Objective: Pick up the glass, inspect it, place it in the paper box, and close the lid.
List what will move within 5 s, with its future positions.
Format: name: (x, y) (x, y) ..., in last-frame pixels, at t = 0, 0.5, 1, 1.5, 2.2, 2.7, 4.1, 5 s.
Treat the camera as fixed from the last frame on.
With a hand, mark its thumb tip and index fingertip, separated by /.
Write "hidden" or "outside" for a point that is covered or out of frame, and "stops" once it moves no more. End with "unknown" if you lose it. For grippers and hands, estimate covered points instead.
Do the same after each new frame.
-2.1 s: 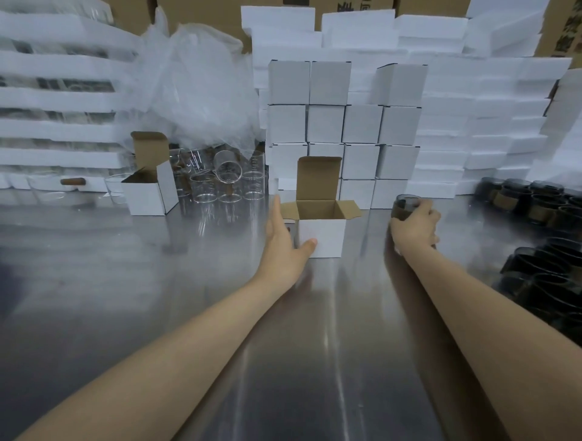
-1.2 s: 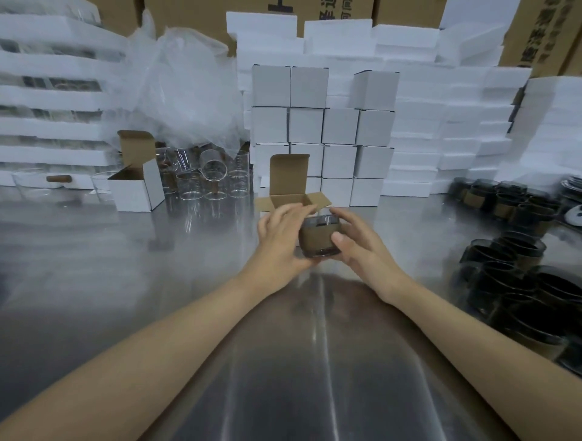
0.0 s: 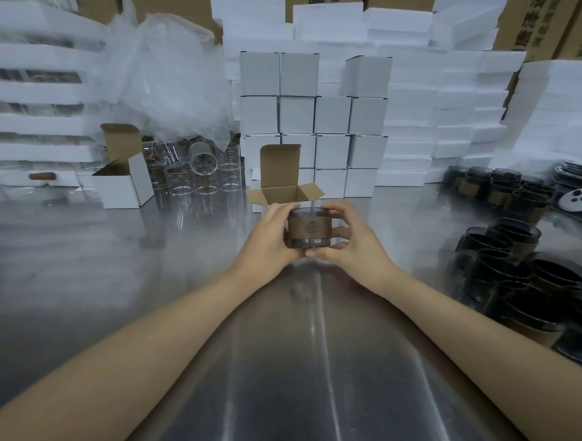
smoky glass mug with brown sleeve: (309, 227) (313, 222) (314, 227) (316, 219) (307, 208) (314, 216) (308, 213) (317, 227)
left hand: (313, 246)/(302, 202) (311, 244)/(304, 188) (316, 246)/(316, 202) (327, 248)/(313, 203) (316, 237)/(299, 188) (300, 232)/(307, 186) (314, 235)/(294, 182) (317, 247)/(317, 203)
right hand: (304, 252)/(320, 204) (309, 247)/(326, 194) (307, 250)/(322, 206) (314, 239)/(332, 199) (326, 224)/(324, 215) (329, 222)/(321, 203) (319, 233)/(313, 208) (323, 250)/(334, 214)

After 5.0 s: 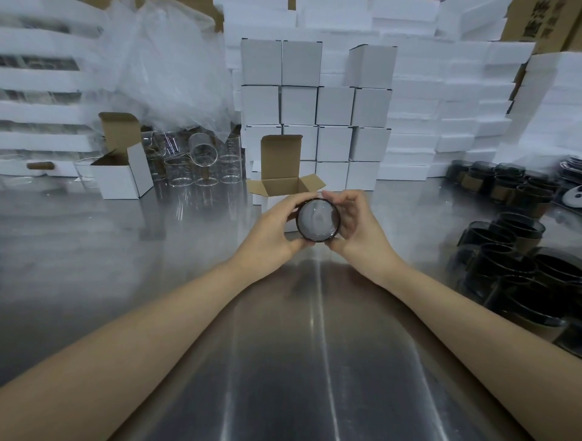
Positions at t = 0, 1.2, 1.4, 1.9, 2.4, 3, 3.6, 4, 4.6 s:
smoky glass mug with brown sleeve: (318, 219) (335, 196) (342, 185) (322, 200) (319, 213) (312, 212) hidden hidden hidden
small white paper box: (282, 191) (296, 211) (314, 221) (320, 235) stops
left hand: (318, 239)/(318, 195) (286, 207)/(286, 207) (296, 212)/(297, 213) (307, 221)/(305, 223) (304, 221)/(299, 225) (277, 195)/(283, 186) (294, 208)/(301, 200) (289, 201)/(313, 198) (301, 203)/(312, 197)
right hand: (323, 242)/(335, 207) (327, 209)/(349, 186) (327, 205)/(360, 172) (318, 211)/(329, 185) (320, 214)/(314, 202) (347, 208)/(327, 206) (336, 206)/(331, 183) (343, 204)/(334, 202) (338, 194)/(328, 199)

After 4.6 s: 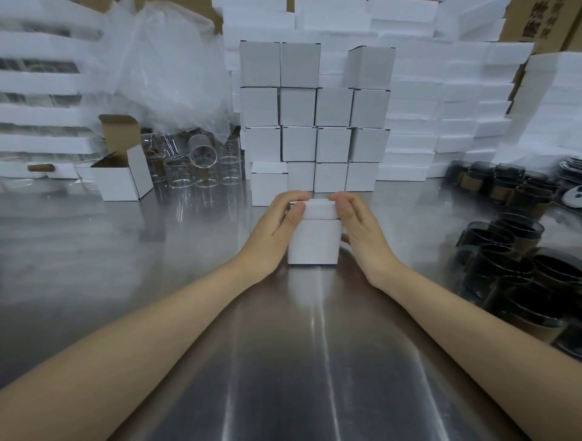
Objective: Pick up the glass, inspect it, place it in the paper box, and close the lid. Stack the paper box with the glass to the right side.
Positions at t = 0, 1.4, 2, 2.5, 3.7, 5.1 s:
small white paper box: (314, 235) (326, 200) (297, 182) stops
small white paper box: (122, 175) (122, 175) (122, 175) (122, 175) (277, 206) (294, 219)
left hand: (299, 205)/(311, 198) (284, 230)/(285, 197) (289, 232)/(304, 216) (210, 208)/(179, 186) (269, 194)/(268, 201) (279, 198)/(284, 192)
right hand: (336, 196)/(327, 200) (341, 207)/(343, 182) (323, 201)/(316, 159) (315, 218)/(335, 200) (292, 237)/(300, 193) (312, 200)/(310, 195)

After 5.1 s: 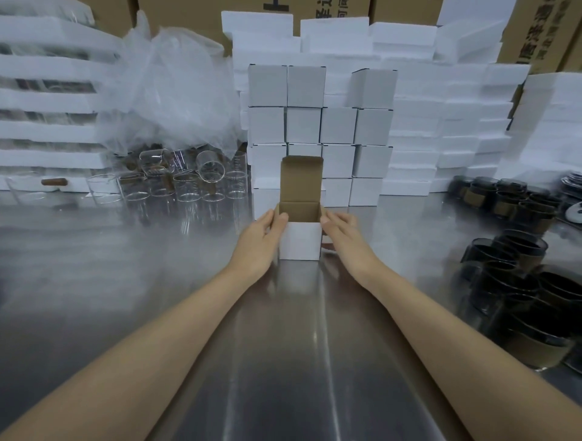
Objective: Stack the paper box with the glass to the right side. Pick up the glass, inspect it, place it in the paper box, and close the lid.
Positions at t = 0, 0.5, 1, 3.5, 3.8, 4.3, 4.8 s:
small white paper box: (300, 234) (302, 242) (300, 247) (316, 227) (309, 235) (316, 239) (316, 239)
smoky glass mug with brown sleeve: (502, 291) (502, 291) (502, 291) (345, 213) (302, 191) (307, 201) (310, 213)
left hand: (286, 214)/(290, 208) (310, 239)/(283, 220) (311, 248)/(296, 216) (308, 237)/(330, 223) (283, 209)/(290, 202) (302, 208)/(292, 188) (282, 202)/(287, 191)
right hand: (318, 215)/(316, 211) (299, 247)/(325, 203) (295, 254)/(319, 198) (309, 247)/(311, 237) (304, 240)/(337, 190) (301, 228)/(332, 192) (299, 234)/(330, 202)

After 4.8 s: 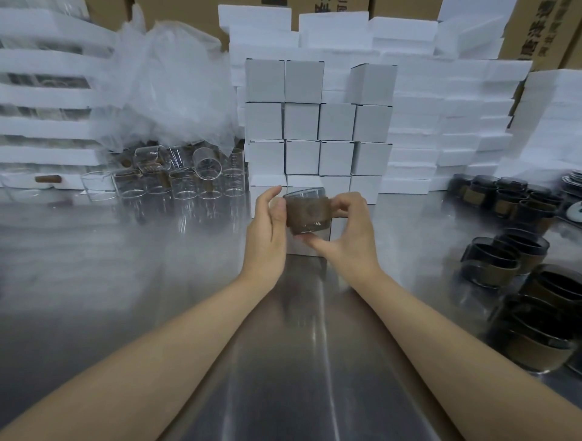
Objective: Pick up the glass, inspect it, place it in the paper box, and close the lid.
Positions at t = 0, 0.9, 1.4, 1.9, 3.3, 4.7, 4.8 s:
left hand: (278, 200)/(284, 189) (327, 231)/(312, 199) (327, 233)/(306, 191) (320, 235)/(303, 198) (301, 210)/(292, 196) (300, 204)/(306, 204) (295, 204)/(305, 204)
right hand: (296, 232)/(327, 200) (304, 235)/(333, 215) (306, 236)/(327, 208) (303, 238)/(323, 208) (305, 224)/(325, 189) (310, 226)/(314, 182) (309, 226)/(320, 179)

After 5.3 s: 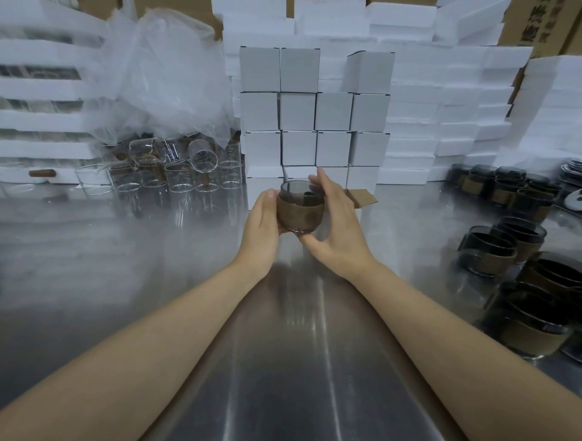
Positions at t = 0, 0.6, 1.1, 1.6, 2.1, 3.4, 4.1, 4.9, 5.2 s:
small white paper box: (326, 223) (326, 223) (326, 223) (326, 223) (326, 223) (338, 223) (339, 225) (331, 227) (316, 235)
smoky glass mug with brown sleeve: (300, 206) (301, 203) (303, 203) (309, 189) (309, 202) (339, 170) (340, 198) (328, 208) (316, 214)
left hand: (270, 191)/(291, 198) (318, 216)/(298, 192) (315, 226)/(298, 182) (317, 212)/(290, 169) (325, 214)/(300, 178) (304, 226)/(320, 206) (305, 221)/(320, 204) (294, 204)/(308, 195) (298, 201)/(292, 204)
right hand: (295, 227)/(318, 171) (305, 220)/(311, 173) (304, 224)/(309, 179) (299, 214)/(328, 166) (334, 194)/(320, 186) (339, 193)/(355, 157) (359, 197)/(346, 194) (367, 189)/(344, 192) (325, 192)/(314, 193)

